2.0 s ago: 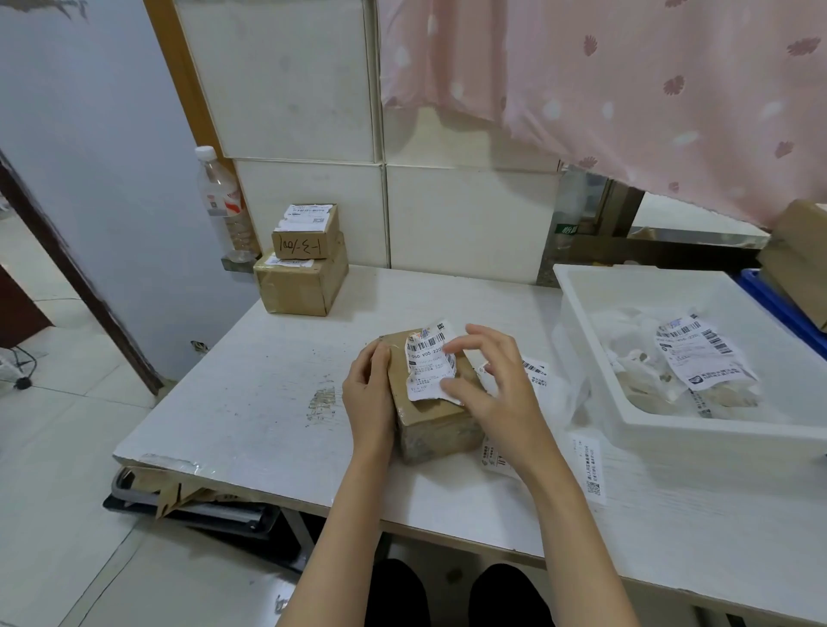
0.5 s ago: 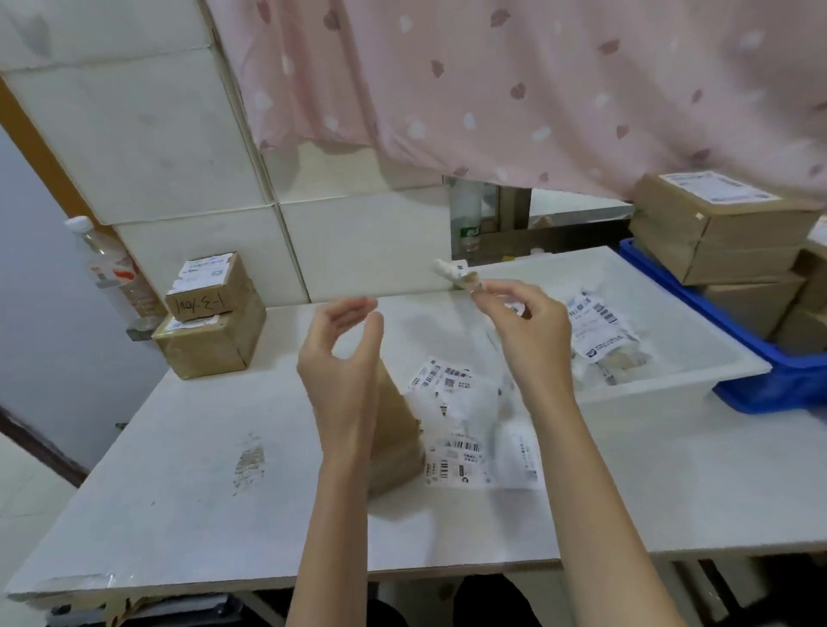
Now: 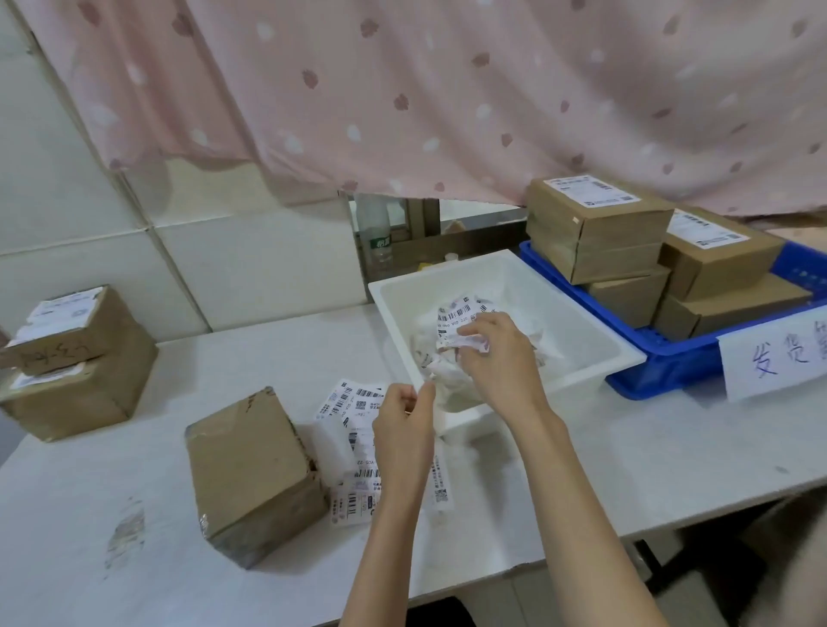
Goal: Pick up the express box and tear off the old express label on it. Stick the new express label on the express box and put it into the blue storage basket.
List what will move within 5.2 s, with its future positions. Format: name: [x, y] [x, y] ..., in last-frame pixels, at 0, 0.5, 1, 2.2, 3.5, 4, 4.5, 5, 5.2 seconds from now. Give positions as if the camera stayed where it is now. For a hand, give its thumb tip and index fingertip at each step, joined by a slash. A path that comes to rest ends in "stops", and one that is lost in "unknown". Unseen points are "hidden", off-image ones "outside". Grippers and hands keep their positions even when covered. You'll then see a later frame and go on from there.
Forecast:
crumpled old shipping label: [461, 336] [458, 347] [452, 346] [432, 352] stops
new white shipping label: [364, 405] [364, 405] [364, 405] [347, 409] [354, 390] [346, 384] [326, 408] [324, 400] [328, 397]
left hand: [430, 376]/[418, 409] [428, 377]/[423, 408] [403, 394]/[410, 409] [328, 428]/[330, 415] [315, 417]/[318, 395] [297, 416]/[312, 415] [294, 409]/[308, 411] [303, 403]/[311, 410] [310, 409]/[316, 410]
right hand: [467, 347]/[459, 330] [454, 350]/[451, 327] [477, 364]/[458, 327] [378, 424]/[378, 388] [387, 360]/[367, 352] [352, 390]/[353, 367] [308, 415]/[301, 409] [320, 408]/[317, 409] [323, 412]/[319, 412]

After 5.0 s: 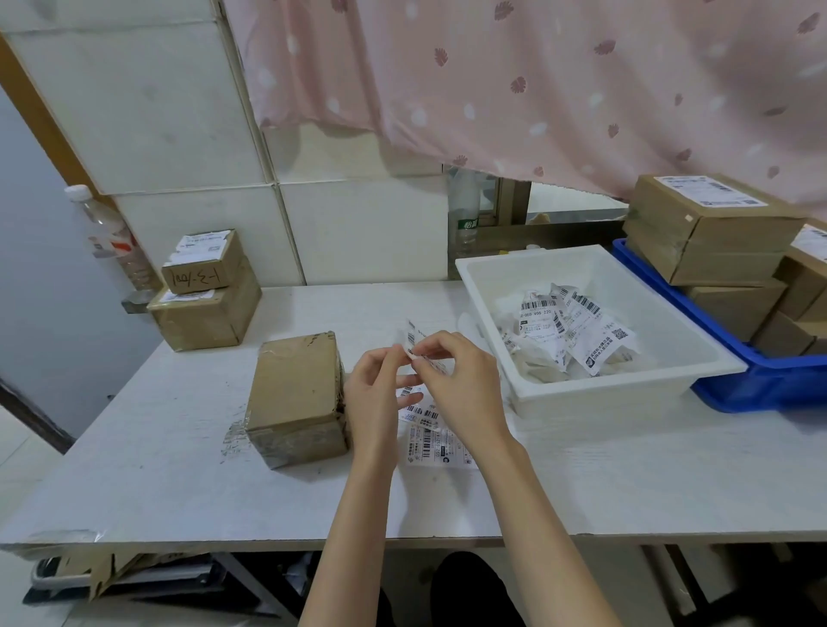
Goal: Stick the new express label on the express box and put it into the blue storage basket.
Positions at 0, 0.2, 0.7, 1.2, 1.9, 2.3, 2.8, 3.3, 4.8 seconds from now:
new white shipping label: [416, 352] [419, 350] [414, 366] [443, 369] [468, 340] [514, 324] [483, 318] [460, 336] [298, 352]
translucent label backing sheet: hidden hidden hidden [417, 360] [422, 344] [399, 346] [385, 351] [351, 367] hidden
left hand: [401, 350]/[407, 356] [404, 356]/[411, 358] [409, 356]/[416, 358] [391, 367]/[397, 368] [419, 354]/[426, 354] [408, 349]/[392, 350] [402, 358]/[389, 324] [435, 356]/[414, 327] [266, 341]/[234, 342]
right hand: [415, 357]/[413, 356] [417, 360]/[414, 360] [418, 352]/[418, 360] [461, 335]/[453, 342] [510, 321]/[501, 324] [558, 321]/[553, 326] [554, 320]/[549, 321] [519, 333]/[511, 329] [316, 342]/[326, 355]

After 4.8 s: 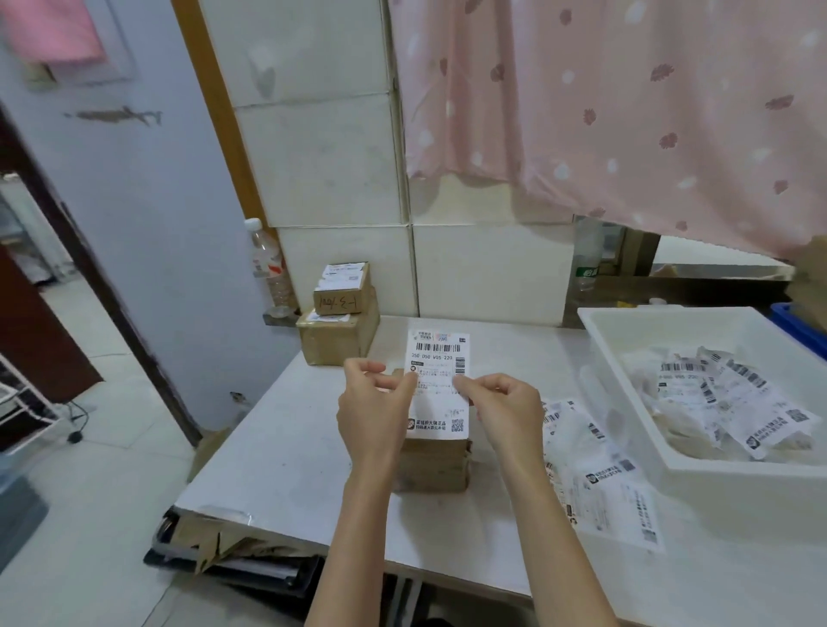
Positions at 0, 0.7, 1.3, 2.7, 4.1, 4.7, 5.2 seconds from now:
taped brown cardboard box: [433, 440] [433, 440] [431, 434] [449, 446] [445, 447] [447, 407] [548, 406]
new white shipping label: [437, 384] [427, 400] [430, 407] [445, 421] [444, 414] [442, 378] [537, 367]
left hand: [408, 370]/[381, 367] [402, 387]/[375, 379] [407, 397]/[386, 358] [429, 382]/[410, 393] [428, 436]/[420, 428] [409, 401]/[414, 388] [503, 385]/[483, 380]
right hand: [454, 377]/[462, 391] [445, 392]/[454, 399] [446, 400]/[473, 369] [434, 389]/[452, 385] [448, 431]/[464, 420] [443, 405]/[469, 373] [562, 399]/[561, 378]

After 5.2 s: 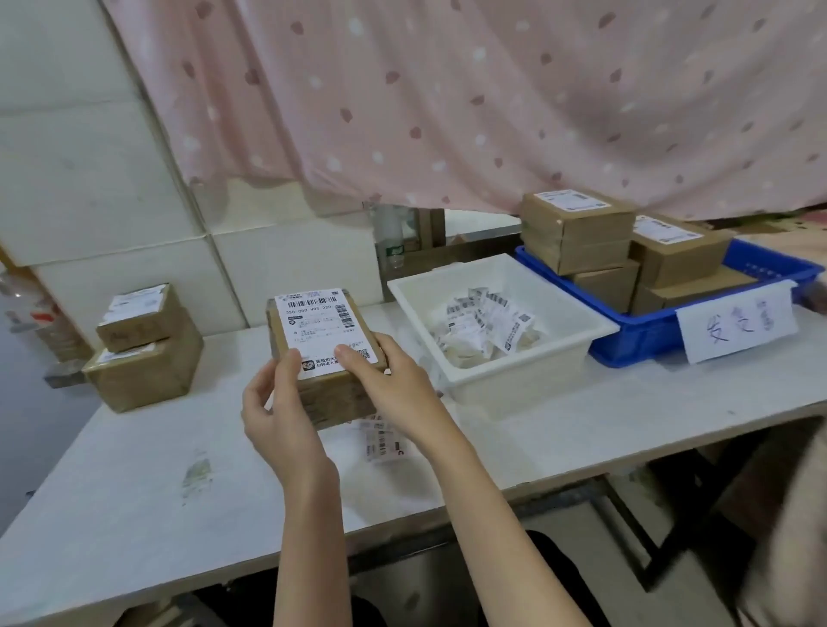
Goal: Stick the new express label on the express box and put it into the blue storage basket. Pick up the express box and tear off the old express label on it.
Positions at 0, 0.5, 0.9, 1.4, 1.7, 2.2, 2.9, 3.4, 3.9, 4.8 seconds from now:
taped brown cardboard box: [324, 357] [607, 266] [671, 252] [662, 250] [673, 249] [657, 255] [663, 258] [649, 271] [643, 274] [620, 279]
new white shipping label: [323, 331] [607, 241] [679, 229] [668, 233] [674, 238] [648, 248] [639, 257] [624, 280] [624, 286] [608, 281]
left hand: [293, 354]/[285, 358] [562, 262]/[541, 281] [621, 238]/[619, 252] [607, 233]/[613, 250] [619, 237]/[624, 257] [604, 262]/[613, 251] [663, 240]/[616, 244] [617, 260]/[593, 269] [617, 262]/[587, 270] [293, 322]/[258, 298]
right hand: [342, 349]/[348, 335] [610, 262]/[617, 271] [656, 250]/[679, 268] [640, 245]/[664, 266] [647, 257]/[691, 270] [623, 277]/[713, 242] [622, 298]/[687, 262] [660, 264]/[698, 267] [653, 271]/[682, 275] [317, 311]/[330, 280]

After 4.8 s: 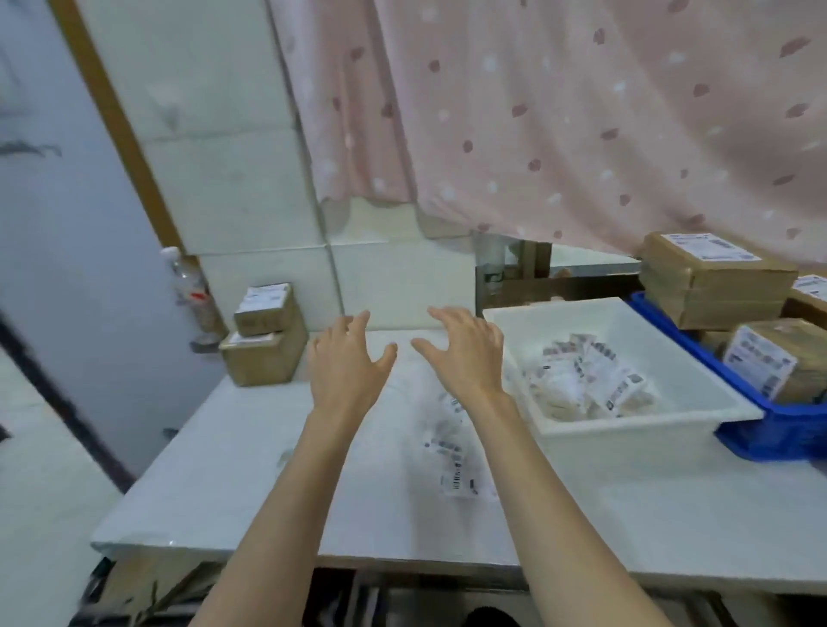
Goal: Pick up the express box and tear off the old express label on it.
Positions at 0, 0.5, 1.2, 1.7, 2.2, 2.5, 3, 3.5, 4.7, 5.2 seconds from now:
small cardboard box with handwriting: [265, 309] [265, 309] [266, 307] [284, 296] [342, 427] [370, 460] [368, 468] [371, 471] [378, 474] [380, 473]
worn shipping label with torn edge: [264, 297] [264, 297] [262, 295] [281, 288] [337, 415] [367, 449] [360, 459] [361, 461] stops
left hand: [390, 342]/[363, 313] [241, 349]/[219, 332] [239, 303]/[236, 320] [259, 308]/[261, 311] [325, 429]/[316, 423] [358, 465]/[342, 456] [318, 435]/[339, 409] [331, 432]/[349, 419] [338, 421]/[354, 428] [342, 428]/[350, 437]
right hand: [413, 334]/[430, 306] [284, 334]/[298, 310] [268, 298]/[285, 284] [291, 304]/[306, 294] [353, 428]/[364, 412] [371, 453]/[401, 449] [356, 419]/[331, 409] [347, 415]/[336, 421] [355, 415]/[343, 420] [333, 449]/[354, 443]

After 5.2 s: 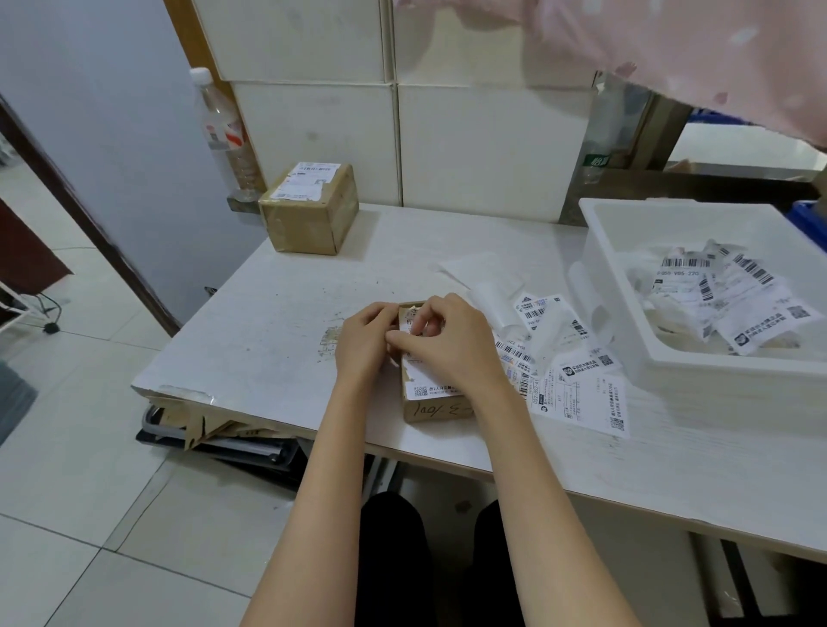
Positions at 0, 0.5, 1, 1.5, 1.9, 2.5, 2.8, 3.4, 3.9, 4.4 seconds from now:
left hand: [399, 313]/[407, 325] [395, 302]/[405, 326] [395, 302]/[407, 323] [396, 297]/[407, 321] stops
right hand: [390, 335]/[414, 333] [419, 332]/[419, 332] [422, 322]/[424, 331] [417, 322]/[427, 323] [447, 307]/[441, 295] [431, 309]/[427, 313] [441, 320]/[430, 290] [447, 315]/[433, 302] [449, 314]/[443, 287] [459, 311]/[455, 296]

